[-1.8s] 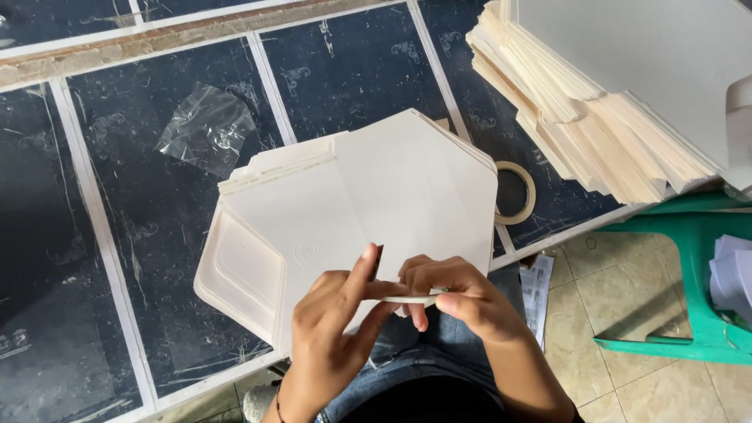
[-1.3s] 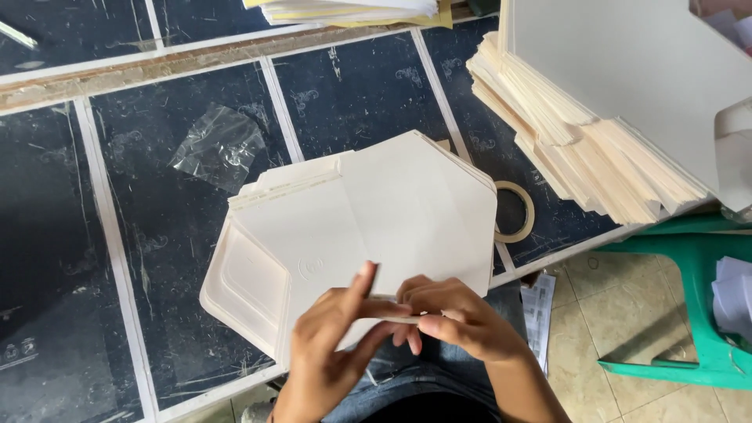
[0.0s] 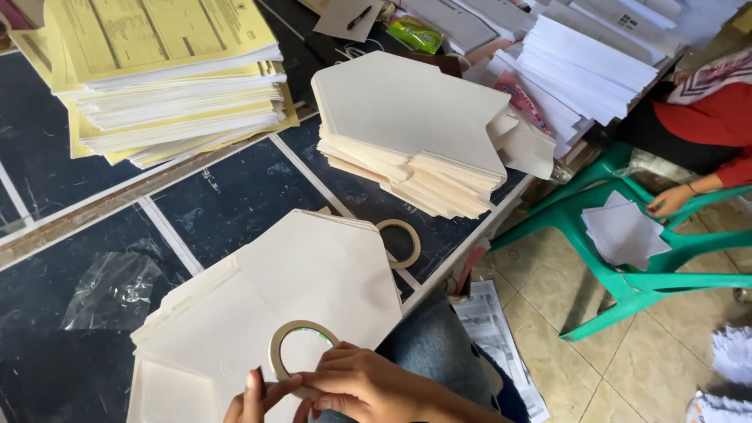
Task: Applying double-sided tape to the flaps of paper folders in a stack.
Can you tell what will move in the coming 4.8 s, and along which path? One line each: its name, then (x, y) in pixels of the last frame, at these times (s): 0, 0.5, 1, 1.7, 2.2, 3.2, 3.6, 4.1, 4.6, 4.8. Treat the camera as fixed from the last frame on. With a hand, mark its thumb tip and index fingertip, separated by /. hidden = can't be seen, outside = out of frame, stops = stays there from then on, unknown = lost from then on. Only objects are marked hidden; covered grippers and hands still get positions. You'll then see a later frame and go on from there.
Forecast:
white double-sided tape roll: (304, 352) (296, 365) (319, 377) (369, 383) (369, 397) (365, 403) (385, 355) (342, 399) (353, 398) (362, 397)
small dark cutter blade: (260, 381) (193, 404) (248, 401) (239, 400) (217, 414) outside outside outside (223, 400) (228, 396)
left hand: (303, 395)/(247, 369) (187, 394)/(266, 397) (297, 417)/(232, 389) outside/(228, 385) outside/(263, 373) outside outside outside outside/(210, 402) outside/(214, 397)
right hand: (309, 405)/(286, 381) (297, 411)/(283, 389) outside/(296, 370) (297, 415)/(293, 378) outside/(295, 416) (288, 413)/(297, 402) (336, 336)/(340, 330) (286, 410)/(290, 412) (296, 410)/(302, 410) (300, 405)/(308, 404)

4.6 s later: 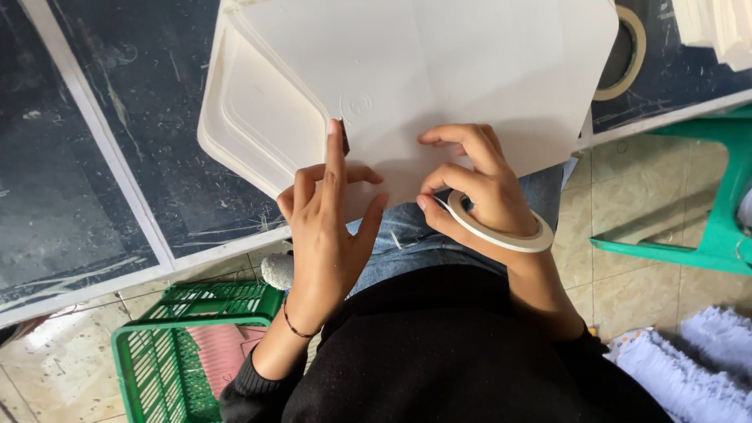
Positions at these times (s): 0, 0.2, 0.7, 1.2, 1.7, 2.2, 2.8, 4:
white double-sided tape roll: (501, 221) (508, 224) (542, 217) (534, 216) (520, 247) (432, 249) (464, 247) (525, 213)
small dark cutter blade: (343, 136) (347, 134) (355, 133) (432, 133) (367, 153) (306, 171) (305, 178) hidden
white die-cut paper folder: (432, 78) (432, 78) (432, 78) (444, 65) (434, 62) (429, 74) (429, 74) (438, 49)
white die-cut paper folder: hidden hidden hidden hidden (334, 212) (344, 212) (352, 204) (455, 144)
left hand: (382, 194)/(332, 131) (393, 199)/(337, 126) (387, 200)/(346, 124) (436, 161)/(430, 123) (411, 180)/(444, 136) (319, 212)/(301, 160) (328, 217)/(300, 166) (422, 184)/(450, 143)
right hand: (420, 194)/(428, 198) (424, 190)/(435, 194) (463, 174)/(487, 179) (462, 157)/(486, 165) (466, 193)/(463, 189) (344, 226)/(354, 227) (374, 216)/(387, 202) (473, 154)/(473, 162)

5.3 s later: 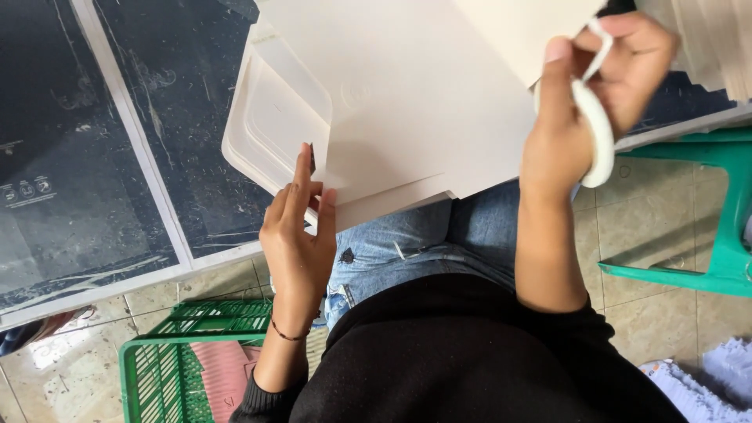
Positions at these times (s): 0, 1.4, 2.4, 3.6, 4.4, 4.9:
white double-sided tape roll: (584, 132) (508, 208) (521, 195) (452, 248) (524, 204) (513, 230)
small dark cutter blade: (311, 159) (317, 157) (419, 153) (332, 185) (416, 142) (370, 164)
white die-cut paper folder: (441, 29) (460, 47) stops
white die-cut paper folder: (411, 147) (411, 147) (452, 121) (430, 130) (440, 94) (437, 89)
white die-cut paper folder: (388, 204) (388, 204) (388, 204) (388, 204) (451, 140) (448, 127)
left hand: (327, 191)/(300, 150) (341, 204)/(312, 147) (385, 189)/(426, 142) (341, 223)/(326, 171) (415, 164)/(432, 133) (398, 171)/(438, 145)
right hand: (566, 44)/(601, 33) (435, 176)/(454, 170) (463, 145)/(464, 139) (379, 214)/(384, 204) (461, 153)/(471, 152) (458, 177)/(455, 174)

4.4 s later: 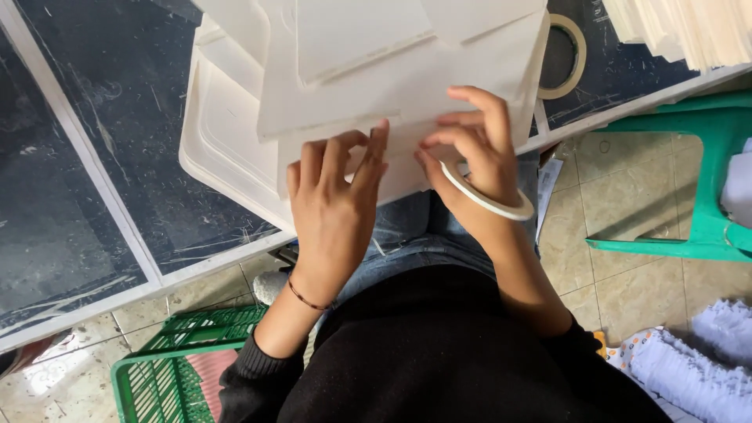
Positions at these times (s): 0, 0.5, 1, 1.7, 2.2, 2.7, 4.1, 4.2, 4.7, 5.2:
white double-sided tape roll: (486, 190) (475, 219) (384, 240) (492, 194) (483, 184) (478, 219) (508, 204) (499, 189) (478, 212) (392, 243)
small dark cutter blade: (372, 136) (327, 162) (285, 187) (310, 185) hidden hidden (396, 150) (386, 152) (335, 165) (288, 177)
white die-cut paper folder: (394, 85) (393, 79) (393, 79) (393, 79) (394, 40) (388, 41) (388, 27) (381, 14) (395, 12) (395, 12)
white die-cut paper folder: (405, 132) (407, 118) (393, 131) (393, 131) (388, 92) (391, 95) (386, 76) (383, 54) (379, 39) (379, 39)
white die-cut paper folder: (402, 176) (402, 176) (402, 176) (402, 176) (406, 135) (409, 122) (400, 119) (394, 96) (395, 41) (395, 41)
white die-cut paper folder: hidden hidden hidden hidden (400, 180) (400, 180) (400, 180) (413, 144) (407, 122) (405, 86)
left hand: (375, 158)/(386, 126) (360, 167)/(398, 137) (290, 220)/(280, 172) (318, 214)/(306, 171) (372, 158)/(382, 124) (366, 172)/(396, 143) (403, 178)/(413, 139) (391, 157)/(392, 113) (378, 161)/(402, 127) (300, 217)/(280, 166)
right hand: (420, 144)/(429, 142) (417, 169)/(413, 166) (315, 224)/(316, 222) (424, 167)/(440, 171) (423, 141)/(430, 142) (419, 168)/(419, 168) (439, 152)/(454, 158) (431, 141)/(442, 143) (421, 163)/(419, 163) (321, 233)/(321, 230)

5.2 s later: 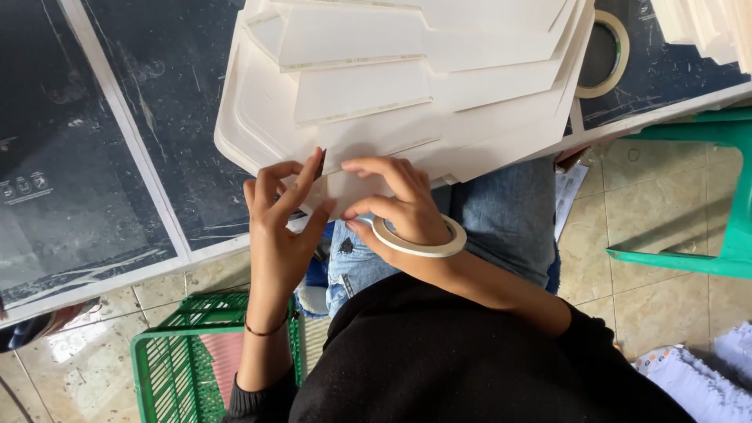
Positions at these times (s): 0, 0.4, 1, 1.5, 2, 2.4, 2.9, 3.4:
white double-sided tape roll: (418, 234) (463, 218) (525, 203) (513, 186) (529, 195) (517, 217) (423, 238) (532, 198)
small dark cutter blade: (321, 162) (309, 159) (425, 152) hidden hidden hidden (333, 177) (341, 178)
white die-cut paper folder: (452, 159) (452, 159) (471, 112) (500, 85) (477, 104) (453, 120) (444, 128) (444, 128)
left hand: (328, 202)/(315, 151) (337, 206)/(301, 146) (433, 188)/(441, 140) (417, 145)/(449, 126) (404, 174)/(441, 141) (396, 169)/(431, 135) (335, 207)/(330, 162) (340, 209)/(336, 169)
right hand: (348, 220)/(349, 216) (388, 192)/(400, 180) (464, 156)/(480, 160) (481, 132)/(482, 142) (484, 138)/(486, 137) (458, 164)/(457, 163) (354, 213)/(356, 211) (462, 165)/(476, 169)

